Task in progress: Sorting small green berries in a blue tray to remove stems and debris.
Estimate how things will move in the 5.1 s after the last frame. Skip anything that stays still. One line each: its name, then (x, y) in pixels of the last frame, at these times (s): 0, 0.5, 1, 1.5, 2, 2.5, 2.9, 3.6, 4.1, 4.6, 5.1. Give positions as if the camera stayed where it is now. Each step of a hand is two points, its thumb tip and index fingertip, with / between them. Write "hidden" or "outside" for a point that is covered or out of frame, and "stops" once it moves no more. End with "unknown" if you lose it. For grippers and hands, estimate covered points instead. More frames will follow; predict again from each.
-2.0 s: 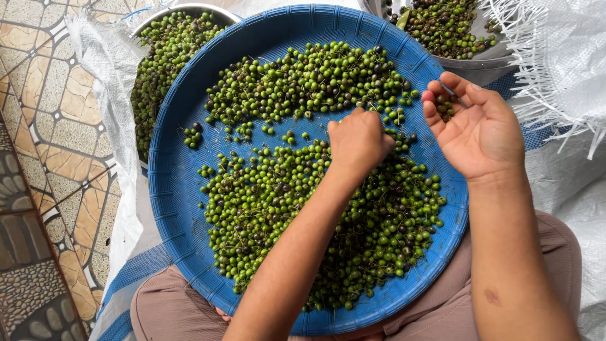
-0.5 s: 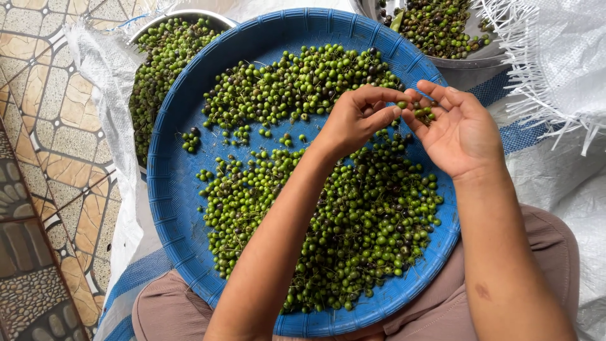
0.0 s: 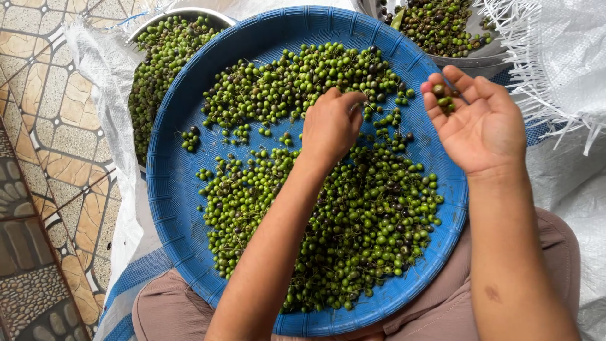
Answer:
left hand: (358, 106)/(364, 97) (376, 109)/(376, 114) (390, 115)/(374, 108) (358, 92)/(366, 90) (345, 104)/(359, 90) (359, 106)/(365, 76) (358, 103)/(371, 71) (366, 88)/(376, 100) (371, 119)/(398, 105) (357, 227)/(380, 208) (144, 289)/(115, 281)

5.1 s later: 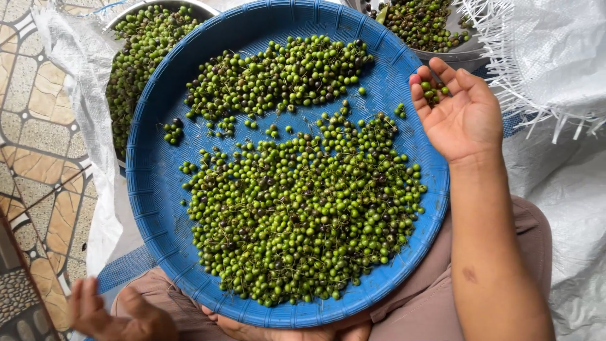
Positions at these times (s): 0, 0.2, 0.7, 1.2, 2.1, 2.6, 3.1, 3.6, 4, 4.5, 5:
round blue woven tray: (288, 163) (288, 163) (288, 163) (288, 163) (295, 158) (296, 159) (294, 159) (292, 159) (290, 158) (296, 160) (302, 158)
small handful of green and brownish berries: (434, 92) (430, 93) (438, 28) hidden hidden hidden hidden hidden hidden hidden hidden
left hand: (128, 285)/(96, 277) (98, 274)/(43, 271) (129, 237)/(91, 222) (130, 234)/(103, 215) (131, 231)/(112, 212) (130, 233)/(114, 214) stops
right hand: (458, 73)/(436, 63) (454, 74)/(433, 66) (467, 1)/outside (486, 28)/(475, 17) (407, 113)/(397, 100) (381, 119)/(383, 113) (409, 135)/(407, 139) (403, 138)/(402, 141) (401, 133)/(396, 132) (393, 121)/(389, 105) (354, 156)/(350, 138)

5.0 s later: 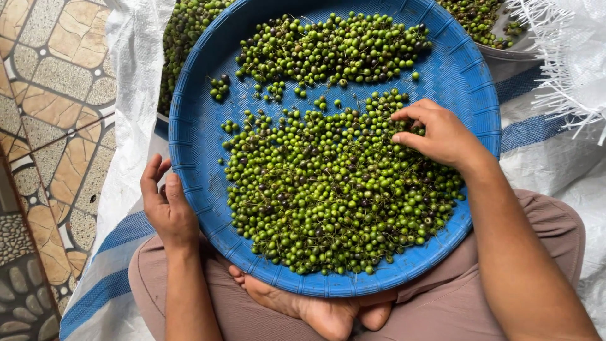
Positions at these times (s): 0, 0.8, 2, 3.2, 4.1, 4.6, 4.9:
round blue woven tray: (334, 135) (335, 139) (335, 135) (336, 135) (342, 135) (345, 132) (347, 132)
left hand: (169, 176)/(156, 156) (169, 175)/(157, 156) (168, 175)/(158, 157) (166, 176)/(158, 156) (149, 128)/(142, 116) (163, 128)/(151, 109) (164, 128)/(154, 109)
right hand: (397, 135)/(393, 118) (393, 126)/(393, 119) (366, 130)/(364, 128) (332, 93)/(335, 97) (312, 79)/(311, 82) (310, 81)/(317, 79) (288, 73)/(294, 79)

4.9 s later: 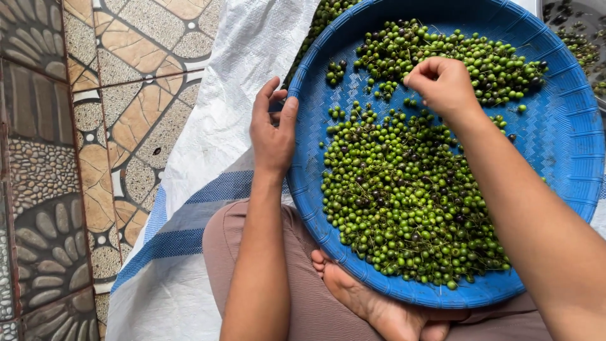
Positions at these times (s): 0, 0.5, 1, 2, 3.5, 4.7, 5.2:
right hand: (404, 77)/(410, 84) (363, 73)/(339, 61) (390, 74)/(363, 87) (368, 94)/(366, 91) (371, 92)/(371, 91) (361, 110)/(371, 114) (400, 58)/(393, 57)

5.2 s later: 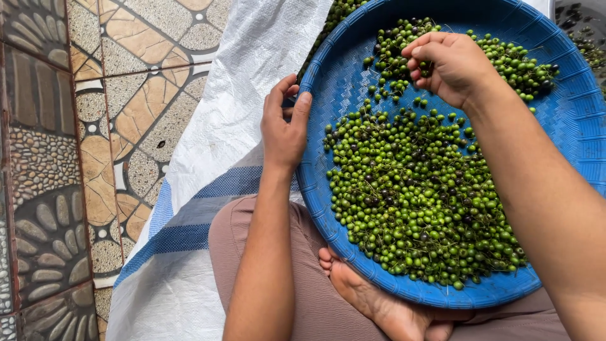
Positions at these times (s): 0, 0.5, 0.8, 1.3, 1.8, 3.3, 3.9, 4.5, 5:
small handful of green berries: (425, 67) hidden hidden hidden (413, 68) (417, 70) hidden hidden (440, 49)
right hand: (413, 56)/(407, 55) (384, 99)/(381, 89) (385, 97)/(382, 89) (378, 110)/(381, 108) (419, 73)/(416, 55) (416, 66)/(406, 50) (417, 57)/(417, 63) (388, 94)/(381, 86) (446, 34)/(434, 31)

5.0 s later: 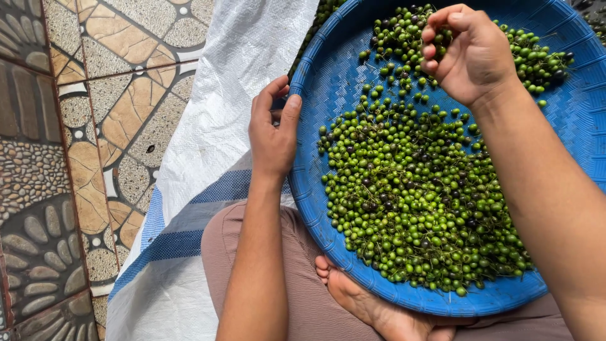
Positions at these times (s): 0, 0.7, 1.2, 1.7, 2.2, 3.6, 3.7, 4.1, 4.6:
small handful of green berries: (441, 42) hidden hidden hidden hidden hidden (428, 2) (376, 68) (366, 88)
right hand: (448, 25)/(435, 21) (434, 70)/(405, 58) (410, 47)/(395, 54) (377, 62)/(377, 61) (380, 40)/(384, 44) unknown

